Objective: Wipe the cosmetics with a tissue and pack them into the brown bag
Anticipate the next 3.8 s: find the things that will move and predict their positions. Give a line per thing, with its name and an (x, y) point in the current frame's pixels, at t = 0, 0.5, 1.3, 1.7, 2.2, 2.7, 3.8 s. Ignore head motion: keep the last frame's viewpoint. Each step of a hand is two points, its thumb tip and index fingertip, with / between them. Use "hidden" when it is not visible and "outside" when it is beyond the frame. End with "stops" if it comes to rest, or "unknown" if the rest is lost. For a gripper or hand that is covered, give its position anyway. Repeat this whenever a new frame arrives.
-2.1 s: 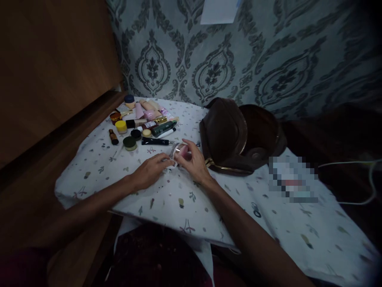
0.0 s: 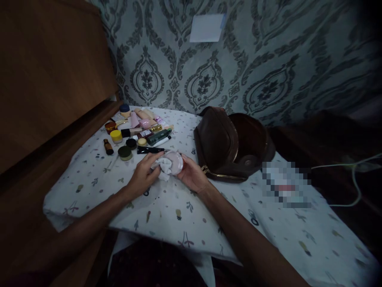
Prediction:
left hand: (159, 166)/(165, 153) (163, 167)/(170, 160) (164, 169)/(163, 169) (169, 171)/(165, 174) (164, 168)/(163, 169) (158, 161)/(163, 156) (161, 161)/(166, 158)
right hand: (180, 154)/(174, 154) (170, 165)/(168, 153) (176, 159)/(178, 149) (167, 167)/(175, 147) (166, 170)/(171, 148) (167, 178)/(164, 153) (171, 161)/(175, 153)

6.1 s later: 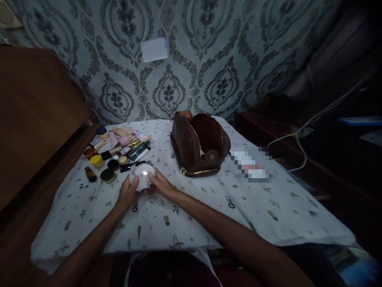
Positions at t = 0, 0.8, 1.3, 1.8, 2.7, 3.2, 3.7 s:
round pale pink powder jar: (144, 175) (144, 180) (185, 125) hidden hidden hidden hidden
white tissue: (134, 179) (137, 181) (139, 182) (140, 182) stops
right hand: (147, 172)/(145, 174) (144, 184)/(145, 171) (186, 126)/(187, 114) (199, 123)/(198, 115) (197, 130)/(197, 126) (199, 132)/(197, 128) (202, 138)/(197, 131)

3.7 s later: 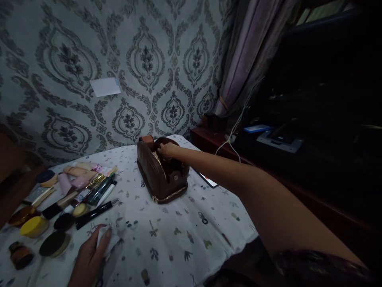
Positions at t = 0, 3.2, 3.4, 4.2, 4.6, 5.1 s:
white tissue: (106, 238) hidden hidden (100, 219) (97, 225) (80, 219)
rectangular gold compact with silver glitter lid: (35, 195) (46, 187) (39, 182) (105, 218) (102, 233) (98, 231)
left hand: (111, 231)/(111, 230) (51, 193)/(42, 186) (46, 190)/(35, 181) (114, 221)/(99, 207) (95, 212)/(95, 216) (85, 217)/(85, 206)
right hand: (166, 159)/(160, 154) (103, 244)/(101, 253) (101, 235)/(106, 241) (105, 219)/(99, 219) (99, 232)/(93, 230) (100, 236)/(99, 229)

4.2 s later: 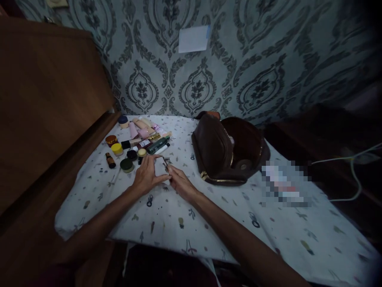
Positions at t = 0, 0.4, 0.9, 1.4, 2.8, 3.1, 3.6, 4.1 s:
white tissue: (159, 167) (156, 169) (146, 159) (151, 166) (155, 167) (151, 167) (150, 165) (149, 165)
rectangular gold compact with silver glitter lid: (161, 167) (159, 177) (156, 174) (157, 173) (166, 162) (162, 168) (159, 171) (159, 171)
left hand: (168, 173)/(159, 158) (157, 160)/(155, 162) (150, 160)/(151, 152) (156, 163)/(157, 155) (160, 168)/(154, 152) (151, 162)/(149, 153) (154, 163)/(154, 156) (148, 163)/(153, 153)
right hand: (168, 168)/(159, 166) (162, 175)/(154, 171) (161, 178)/(158, 172) (160, 179)/(160, 175) (170, 167)/(170, 161) (168, 171)/(164, 164) (165, 176)/(160, 167) (165, 177)/(160, 168)

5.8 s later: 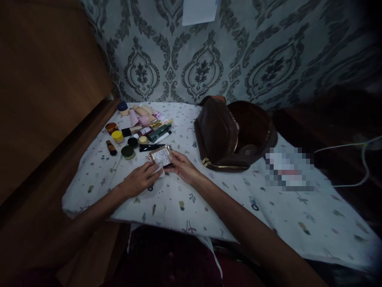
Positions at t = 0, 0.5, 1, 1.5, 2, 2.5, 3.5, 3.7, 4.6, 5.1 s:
white tissue: hidden (144, 156) (159, 154) (145, 159) (156, 163) (153, 158) (148, 154) (151, 153) (148, 154) (157, 156)
rectangular gold compact with silver glitter lid: (161, 158) (160, 159) (162, 162) (160, 161) (165, 151) (163, 156) (164, 159) (165, 158) (165, 163) (164, 159)
left hand: (153, 176)/(163, 172) (146, 158)/(148, 153) (162, 153)/(164, 147) (149, 156)/(152, 157) (157, 160)/(156, 167) (155, 160)/(153, 145) (151, 155)/(155, 145) (154, 158)/(155, 143) (152, 158)/(155, 152) (162, 168)/(158, 147)
right hand: (168, 157)/(164, 153) (166, 160)/(162, 153) (163, 164)/(161, 158) (164, 162)/(163, 155) (170, 154)/(170, 149) (167, 159)/(167, 153) (165, 164)/(163, 149) (166, 162)/(165, 146) (163, 164)/(162, 156) (166, 158)/(164, 147)

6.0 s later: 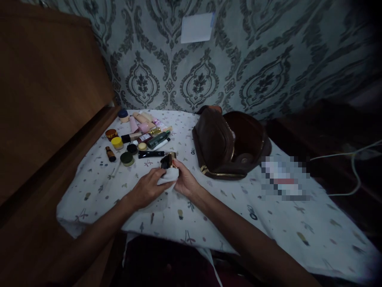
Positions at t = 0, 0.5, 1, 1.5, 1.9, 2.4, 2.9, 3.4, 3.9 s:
white tissue: (169, 177) (164, 177) (175, 172) (163, 173) (156, 159) (158, 162) (151, 163) (153, 174) (164, 169)
rectangular gold compact with silver glitter lid: (168, 163) (169, 162) (171, 161) (171, 161) (169, 165) (165, 174) (169, 163) (169, 160) (168, 170)
left hand: (166, 185)/(174, 181) (165, 182)/(164, 183) (171, 179)/(174, 179) (164, 178)/(168, 174) (161, 161)/(163, 153) (158, 168)/(167, 157) (153, 165)/(154, 152) (155, 175)/(160, 170) (163, 172)/(172, 167)
right hand: (171, 159)/(168, 162) (174, 156)/(169, 157) (176, 154)/(165, 157) (176, 155)/(168, 157) (173, 156)/(165, 157) (164, 174)/(160, 170) (172, 158)/(162, 160) (175, 154)/(168, 157) (172, 159)/(161, 167)

